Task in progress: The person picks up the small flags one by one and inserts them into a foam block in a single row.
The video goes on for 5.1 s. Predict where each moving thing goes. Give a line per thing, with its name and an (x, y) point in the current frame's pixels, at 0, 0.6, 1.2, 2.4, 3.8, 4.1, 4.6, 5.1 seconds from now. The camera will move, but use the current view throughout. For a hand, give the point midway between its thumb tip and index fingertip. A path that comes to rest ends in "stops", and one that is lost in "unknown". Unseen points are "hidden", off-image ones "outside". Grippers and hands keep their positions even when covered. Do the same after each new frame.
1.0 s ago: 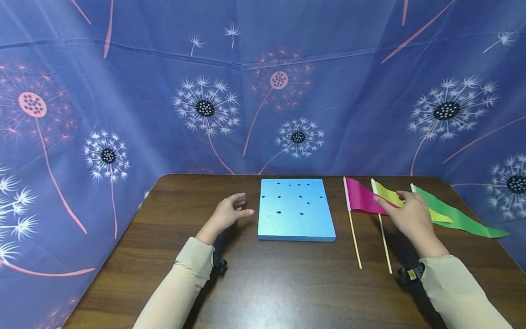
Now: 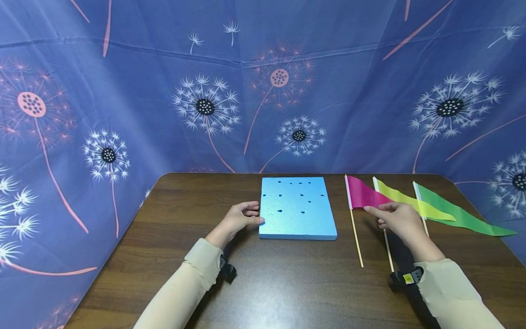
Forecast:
pink pennant flag: (353, 200) (353, 200) (354, 200) (362, 195) (343, 153) (340, 150) (334, 142) (330, 136)
right hand: (381, 210) (365, 223) (363, 234) (364, 218) (339, 177) (334, 173) (324, 169) (317, 163)

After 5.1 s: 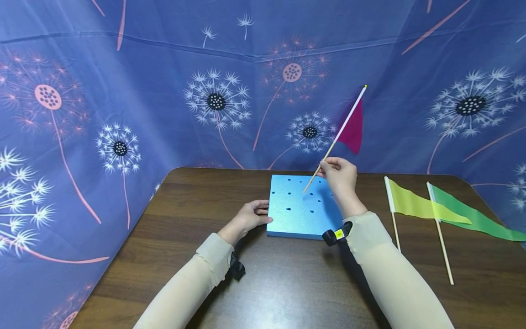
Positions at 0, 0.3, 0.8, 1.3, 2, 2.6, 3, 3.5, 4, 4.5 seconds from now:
pink pennant flag: (343, 133) (332, 133) (322, 134) (312, 134) (301, 136) (299, 138) stops
right hand: (328, 161) (319, 161) (310, 161) (305, 162) (299, 165) (298, 167) (298, 167) (305, 165) (322, 162) (341, 163)

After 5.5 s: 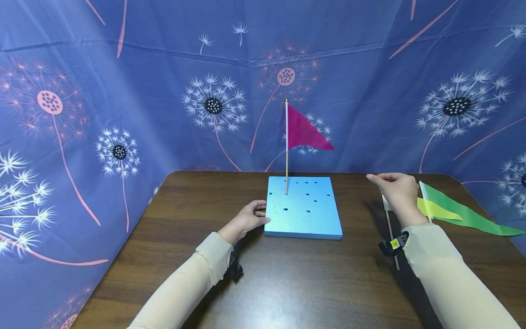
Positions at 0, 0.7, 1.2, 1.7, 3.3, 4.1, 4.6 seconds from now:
yellow pennant flag: (386, 206) (386, 206) (386, 206) (390, 204) (391, 201) (388, 180) (383, 168)
right hand: (381, 177) (394, 200) (400, 226) (400, 228) (391, 220) (381, 200) (378, 187)

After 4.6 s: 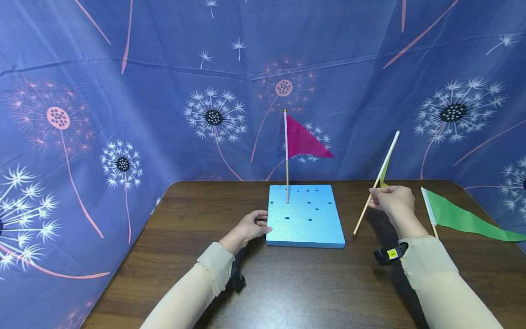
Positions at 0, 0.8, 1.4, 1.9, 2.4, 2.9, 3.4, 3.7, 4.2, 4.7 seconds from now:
yellow pennant flag: (382, 174) (368, 156) (358, 146) (343, 144) (334, 144) (323, 146) (318, 147) stops
right hand: (378, 193) (364, 174) (350, 166) (337, 164) (329, 166) (322, 171) stops

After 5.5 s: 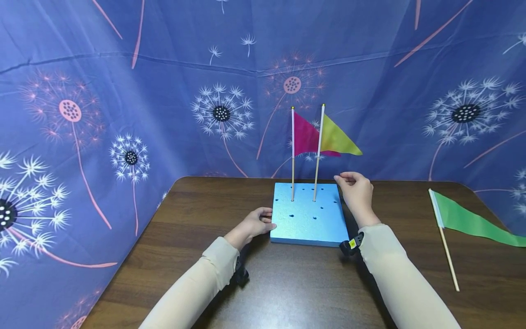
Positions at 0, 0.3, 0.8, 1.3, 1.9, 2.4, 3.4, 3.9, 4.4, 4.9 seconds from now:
green pennant flag: (443, 218) (443, 218) (443, 218) (443, 218) (443, 218) (443, 218) hidden hidden (437, 204) (425, 185)
right hand: (345, 176) (358, 178) (378, 181) (400, 191) (427, 214) (448, 231) unknown

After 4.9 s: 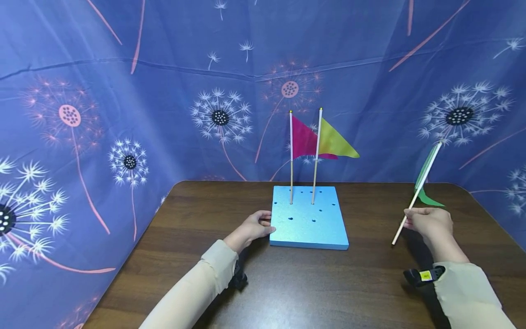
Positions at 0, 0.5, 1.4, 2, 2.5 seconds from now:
green pennant flag: (421, 185) (407, 168) (382, 147) (365, 145) (352, 150)
right hand: (414, 218) (398, 200) (370, 179) (354, 177) (347, 183)

